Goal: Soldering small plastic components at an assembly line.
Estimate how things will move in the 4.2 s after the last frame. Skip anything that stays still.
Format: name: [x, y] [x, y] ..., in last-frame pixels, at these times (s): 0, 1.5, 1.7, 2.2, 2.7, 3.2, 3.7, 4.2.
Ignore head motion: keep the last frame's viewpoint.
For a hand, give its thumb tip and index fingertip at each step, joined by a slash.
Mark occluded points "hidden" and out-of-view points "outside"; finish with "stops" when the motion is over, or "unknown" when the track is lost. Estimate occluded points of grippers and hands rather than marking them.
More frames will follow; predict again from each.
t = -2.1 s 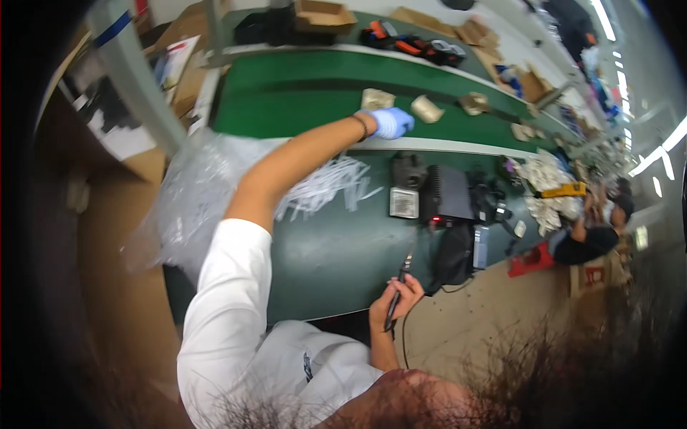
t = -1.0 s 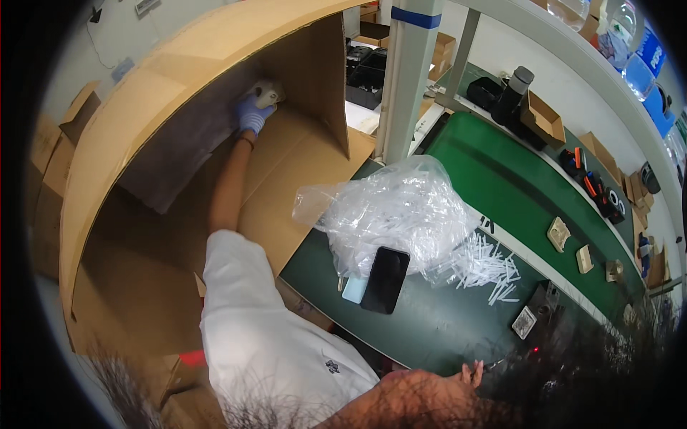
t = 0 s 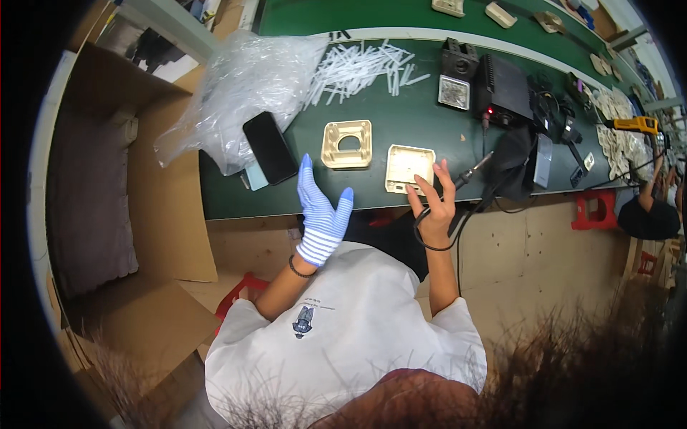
black soldering iron: [459, 182] [403, 139] [403, 138] [379, 142] [379, 145] [380, 156] [375, 157] [380, 144]
beige plastic cover: [410, 169] [408, 155] stops
left hand: [348, 190]/[306, 160] [338, 174]/[342, 164] [329, 165]/[343, 114] [335, 169]/[350, 127] [336, 170]/[350, 127] [330, 171]/[347, 130] [325, 170]/[344, 127] [332, 172]/[347, 124]
right hand: [412, 187]/[419, 177] [384, 177]/[363, 163] [387, 176]/[362, 157] [376, 180]/[350, 167] [374, 183]/[351, 167] [363, 190]/[354, 178] [359, 190]/[359, 184] [372, 183]/[355, 170]

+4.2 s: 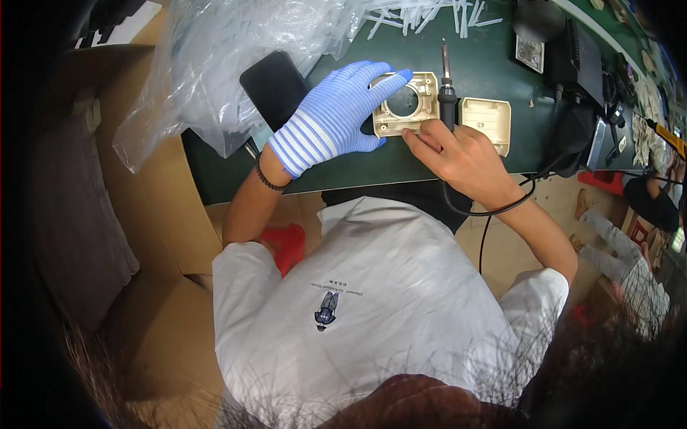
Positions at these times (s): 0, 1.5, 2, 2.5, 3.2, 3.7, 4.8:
black soldering iron: [448, 103] [452, 111] [553, 65] [454, 152] [443, 171] [446, 161] [449, 163]
beige housing with round hole: [406, 103] [398, 103] [400, 90] [402, 66] [405, 86] [407, 73] [379, 69]
left hand: [377, 131]/[404, 71] [382, 128]/[411, 72] [379, 114]/[389, 46] [381, 105]/[386, 37] [351, 120]/[355, 55] [377, 121]/[383, 49] [383, 120]/[393, 47]
right hand: [433, 150]/[413, 134] [437, 152]/[409, 129] [589, 128]/[567, 74] [453, 155]/[469, 161] [427, 157]/[439, 164] [445, 164]/[461, 169] [450, 168]/[464, 172]

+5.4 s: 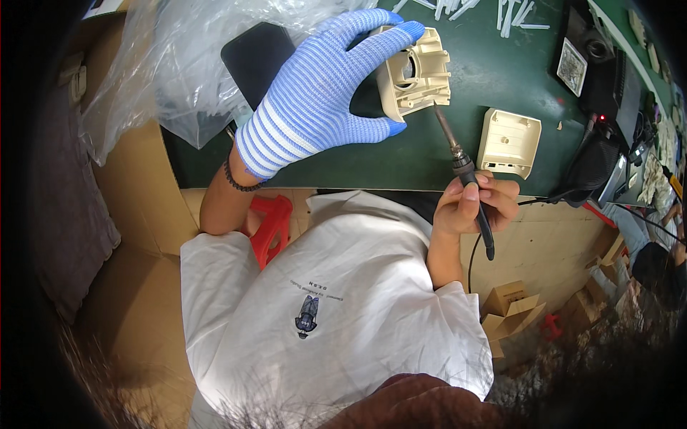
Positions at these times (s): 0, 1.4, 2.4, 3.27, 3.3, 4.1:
black soldering iron: [468, 178] [449, 178] [559, 217] [536, 186] [534, 177] [486, 141]
beige housing with round hole: [413, 72] [407, 72] [449, 75] hidden hidden hidden
left hand: [392, 114]/[418, 31] [386, 114]/[414, 32] [481, 141]/[486, 130] [172, 87]/[177, 83] [107, 74]/[113, 86] [93, 71]/[75, 80]
right hand: [469, 188]/[485, 192] [447, 189]/[469, 194] [562, 238]/[561, 243] [530, 189]/[534, 194] [527, 184]/[530, 186] [469, 150]/[471, 147]

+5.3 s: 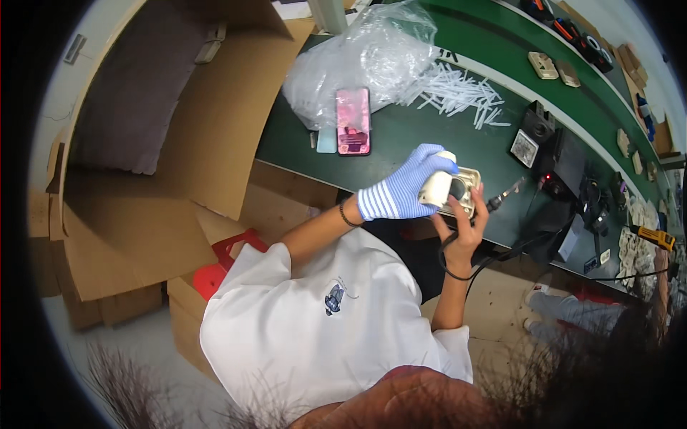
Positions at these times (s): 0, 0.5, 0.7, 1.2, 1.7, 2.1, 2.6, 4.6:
black soldering iron: [492, 205] [505, 218] [503, 211] [510, 230] [521, 205] [523, 215] [511, 220] [494, 209]
beige plastic cover: [437, 182] [430, 167] stops
thin translucent plastic strip: hidden hidden hidden hidden [468, 150] [483, 186] [481, 201] hidden
left hand: [440, 204]/[452, 169] [421, 194]/[421, 157] [427, 196]/[425, 159] [438, 110]/[433, 105] [448, 147]/[456, 138] [467, 188]/[473, 180] [472, 206]/[479, 184] [444, 201]/[478, 171]
right hand: [436, 213]/[451, 200] [465, 216]/[473, 209] [465, 214]/[471, 208] [464, 222]/[470, 221] [476, 199]/[489, 191] [483, 209]/[503, 200] [475, 219]/[485, 202] [466, 229]/[464, 211]

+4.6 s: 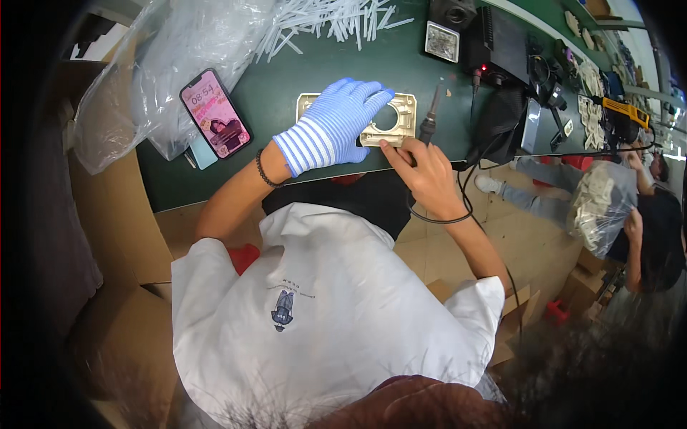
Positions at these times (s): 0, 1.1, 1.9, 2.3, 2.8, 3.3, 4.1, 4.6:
black soldering iron: [427, 129] [408, 146] [408, 146] [409, 146] [401, 149] [400, 149] [435, 151] [452, 170]
beige housing with round hole: [388, 119] [364, 80] [367, 82] [366, 82] [365, 84] [366, 85] [367, 89] [366, 96]
left hand: [364, 142]/[389, 92] [360, 111]/[353, 48] [363, 112]/[352, 48] [360, 112]/[353, 48] [361, 114]/[353, 50] [359, 116]/[355, 50] [366, 120]/[361, 56] [354, 122]/[358, 89]
right hand: [403, 165]/[392, 147] [406, 149]/[421, 152] [406, 150]/[420, 152] [406, 152]/[421, 154] [399, 155]/[416, 155] [398, 155]/[415, 155] [438, 160]/[451, 163] [456, 179]/[465, 182]

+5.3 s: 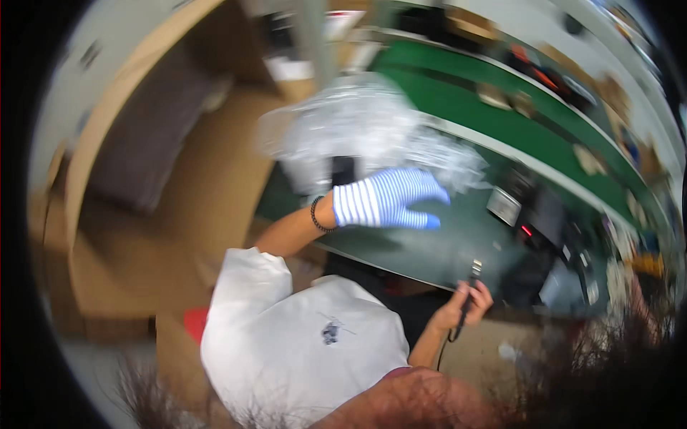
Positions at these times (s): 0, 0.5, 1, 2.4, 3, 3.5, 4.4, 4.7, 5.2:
black soldering iron: [468, 298] [446, 256] [452, 273] [486, 278] [480, 255] [464, 246] [459, 251] [463, 258] [450, 269]
beige housing with round hole: hidden hidden hidden [436, 233] [436, 233] [435, 233] [436, 235] [435, 227] [437, 210]
thin translucent plastic strip: hidden hidden hidden [425, 194] [435, 248] [428, 246] hidden hidden hidden
left hand: [429, 210]/[440, 187] [228, 96]/[216, 94] [232, 96]/[221, 91] [407, 194]/[412, 189] [419, 246]/[427, 241] [413, 246]/[442, 215] [413, 244]/[441, 217] [415, 243]/[440, 207] [422, 230]/[435, 188]
right hand: [464, 286]/[469, 288] [440, 256]/[438, 245] [449, 270]/[449, 261] [452, 271]/[457, 266] [450, 268]/[447, 248] [442, 269]/[434, 253] [438, 270]/[430, 250] [433, 283]/[460, 266] [451, 268]/[458, 275]

